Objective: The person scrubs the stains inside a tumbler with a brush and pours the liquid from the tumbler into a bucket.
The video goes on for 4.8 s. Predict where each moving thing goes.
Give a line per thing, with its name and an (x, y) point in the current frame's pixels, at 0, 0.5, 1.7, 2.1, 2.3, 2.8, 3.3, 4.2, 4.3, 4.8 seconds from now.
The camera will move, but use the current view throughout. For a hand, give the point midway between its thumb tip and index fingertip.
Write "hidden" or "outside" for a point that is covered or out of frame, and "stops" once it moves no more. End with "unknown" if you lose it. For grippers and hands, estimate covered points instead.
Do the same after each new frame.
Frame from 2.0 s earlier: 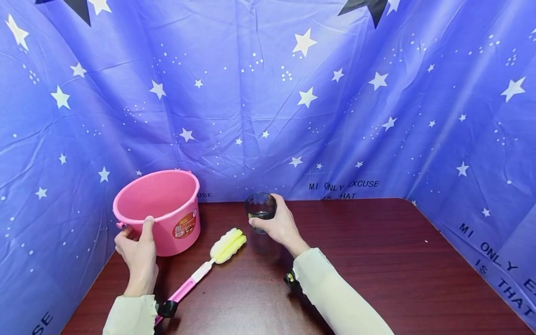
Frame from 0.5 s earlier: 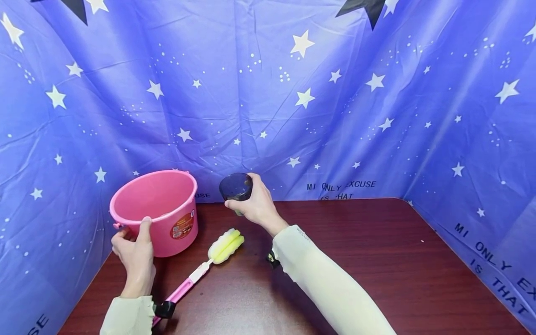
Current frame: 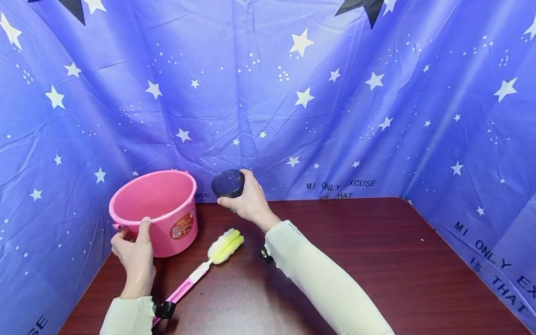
dark translucent tumbler: (229, 187) (224, 185) (216, 187) (212, 188) (210, 188) (207, 187) (205, 185) stops
right hand: (235, 185) (232, 183) (222, 184) (219, 185) (217, 186) (214, 185) (213, 185) (210, 186) stops

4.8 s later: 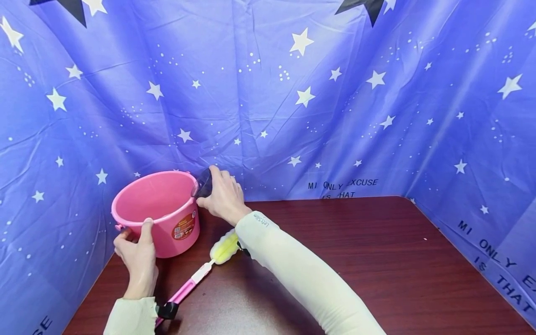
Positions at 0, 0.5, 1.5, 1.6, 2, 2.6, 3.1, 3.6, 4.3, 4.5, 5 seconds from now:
dark translucent tumbler: (204, 183) (203, 183) (200, 181) (199, 182) (198, 181) (196, 181) (194, 181) stops
right hand: (209, 184) (207, 182) (202, 181) (202, 182) (201, 184) stops

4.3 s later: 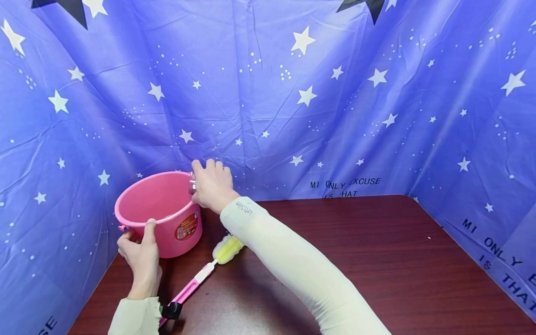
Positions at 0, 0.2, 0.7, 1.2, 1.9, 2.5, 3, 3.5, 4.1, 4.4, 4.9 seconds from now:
dark translucent tumbler: (194, 182) (194, 182) (193, 183) (193, 184) (191, 183) (190, 184) (189, 184) (196, 182) (203, 179) stops

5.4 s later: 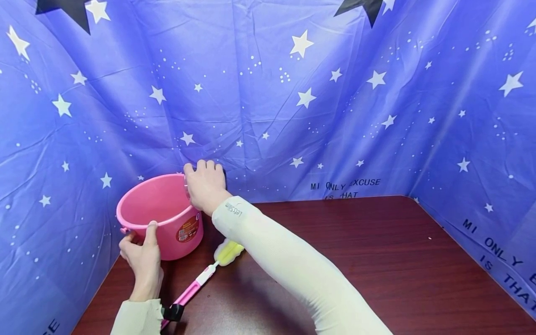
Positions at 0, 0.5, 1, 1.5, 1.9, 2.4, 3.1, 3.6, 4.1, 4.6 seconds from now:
right hand: (196, 182) (195, 181) (191, 178) (190, 179) (191, 184) (191, 184) (197, 186) (204, 185) (210, 184) (220, 187)

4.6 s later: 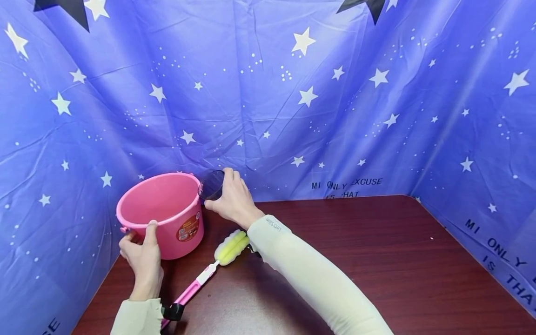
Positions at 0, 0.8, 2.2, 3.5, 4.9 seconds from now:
dark translucent tumbler: (214, 186) (224, 193) (241, 202) (257, 208) (267, 219)
right hand: (220, 187) (231, 193) (249, 202) (265, 207) (276, 216)

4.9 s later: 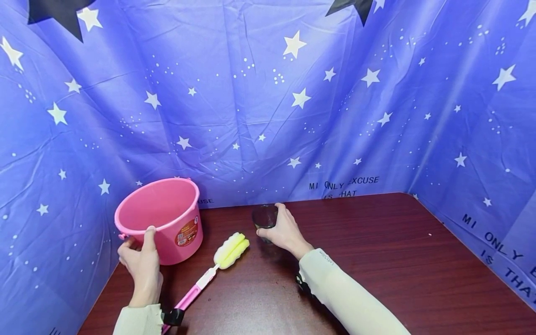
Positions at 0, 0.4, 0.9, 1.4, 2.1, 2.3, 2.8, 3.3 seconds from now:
right hand: (274, 217) (273, 222) (274, 224) (275, 224) (274, 224) (275, 224) (280, 223) (286, 224)

